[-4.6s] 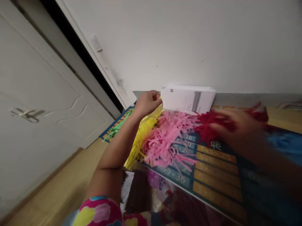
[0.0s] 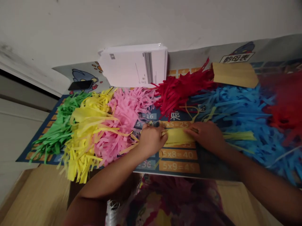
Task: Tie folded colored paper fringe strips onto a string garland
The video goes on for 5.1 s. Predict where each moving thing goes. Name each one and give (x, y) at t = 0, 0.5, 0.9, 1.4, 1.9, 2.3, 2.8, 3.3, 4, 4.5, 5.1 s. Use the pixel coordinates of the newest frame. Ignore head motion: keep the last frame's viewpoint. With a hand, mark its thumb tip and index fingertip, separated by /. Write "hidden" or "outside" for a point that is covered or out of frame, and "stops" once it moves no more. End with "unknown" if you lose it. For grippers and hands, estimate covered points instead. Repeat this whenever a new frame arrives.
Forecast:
yellow paper fringe strip: (177, 136) (176, 136) (180, 135) (180, 136) (176, 132) (176, 132) (175, 132) (177, 131) (174, 130) stops
left hand: (164, 133)/(162, 135) (165, 132)/(162, 133) (170, 140)/(170, 139) (172, 138)/(171, 136) (164, 137)/(163, 139) (164, 132)/(161, 135) (164, 130)/(160, 134) (170, 135)/(167, 135) (167, 134)/(164, 133) (169, 134)/(164, 132) (163, 132)/(164, 131)
right hand: (186, 128)/(189, 133) (185, 128)/(189, 132) (192, 139)/(189, 139) (184, 142)/(185, 138) (185, 133)/(185, 135) (186, 129)/(187, 132) (184, 127)/(190, 131) (183, 133)/(186, 134) (183, 129)/(183, 130) (183, 127)/(183, 128) (186, 128)/(185, 131)

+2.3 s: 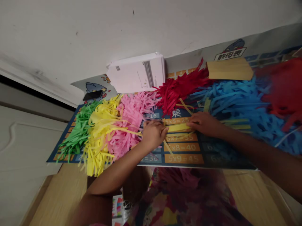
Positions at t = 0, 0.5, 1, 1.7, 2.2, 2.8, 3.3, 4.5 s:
left hand: (167, 128)/(165, 132) (167, 127)/(164, 131) (172, 130)/(170, 131) (170, 129)/(167, 130) (172, 129)/(167, 128) (166, 128)/(167, 127) (170, 128)/(172, 129) (167, 127)/(166, 130)

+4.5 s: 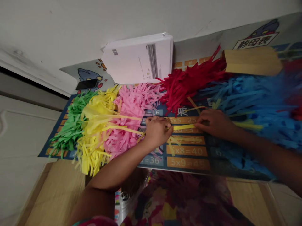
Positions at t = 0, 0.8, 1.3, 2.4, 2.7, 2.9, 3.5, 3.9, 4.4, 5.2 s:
yellow paper fringe strip: (183, 127) (182, 122) (182, 125) (218, 221) outside outside (181, 179) (176, 191) (195, 176) (195, 173)
left hand: (171, 126)/(169, 129) (180, 127)/(177, 129) (171, 126)/(171, 127) (204, 209)/(223, 209) outside/(220, 216) (226, 224)/(221, 212) (180, 154)/(179, 157) (185, 157)/(180, 157) (202, 173)/(204, 172) (209, 179)/(207, 173)
right hand: (195, 124)/(198, 125) (186, 125)/(188, 126) (194, 123)/(194, 124) (215, 207)/(204, 194) outside/(220, 209) (218, 209)/(215, 192) (204, 106)/(198, 106) (201, 114)/(197, 114) (208, 171)/(208, 159) (208, 173)/(209, 174)

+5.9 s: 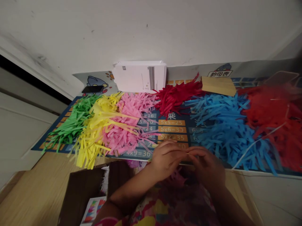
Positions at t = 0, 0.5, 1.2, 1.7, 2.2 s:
yellow paper fringe strip: (182, 157) (188, 154) (184, 157) (180, 153) (170, 164)
white garland string: (268, 134) (268, 134) (264, 132) (266, 134) (190, 134)
left hand: (183, 156)/(189, 157) (189, 154)/(195, 155) (190, 149)/(193, 151) (186, 138)/(182, 136) (178, 143)/(175, 140)
right hand: (189, 154)/(187, 156) (195, 154)/(191, 155) (285, 97)/(280, 99) (297, 91)/(283, 94) (182, 144)/(184, 151)

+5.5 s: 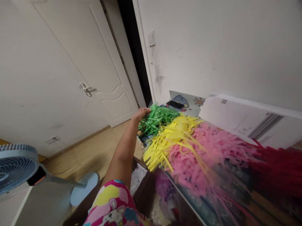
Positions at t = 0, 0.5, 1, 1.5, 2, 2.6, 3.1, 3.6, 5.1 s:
green paper fringe strip: (153, 114) (157, 114) (162, 117) (161, 115) (164, 115) (163, 123) (161, 124) (162, 124) (165, 122)
left hand: (154, 113)/(153, 112) (155, 103)/(154, 105) (159, 113)/(156, 114) (159, 113)/(157, 114) (162, 119)/(162, 121) (159, 122)/(161, 123) (160, 125)/(160, 124) (162, 128)/(158, 125) (166, 128)/(161, 127)

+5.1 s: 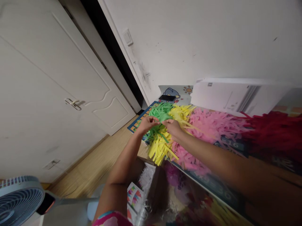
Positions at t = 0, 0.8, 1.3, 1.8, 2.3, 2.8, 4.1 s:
green paper fringe strip: (161, 117) (158, 121) (154, 112) (153, 55) (247, 0) (249, 120) (290, 191)
left hand: (163, 123)/(158, 123) (153, 118)/(154, 119) (146, 105)/(151, 105) (141, 55)/(144, 47) (237, 24)/(249, 12) (240, 121)/(245, 119) outside
right hand: (162, 120)/(162, 123) (163, 122)/(163, 126) (160, 128)/(159, 124) (161, 138)/(159, 129) (211, 155)/(203, 134) (230, 144)/(224, 124) outside

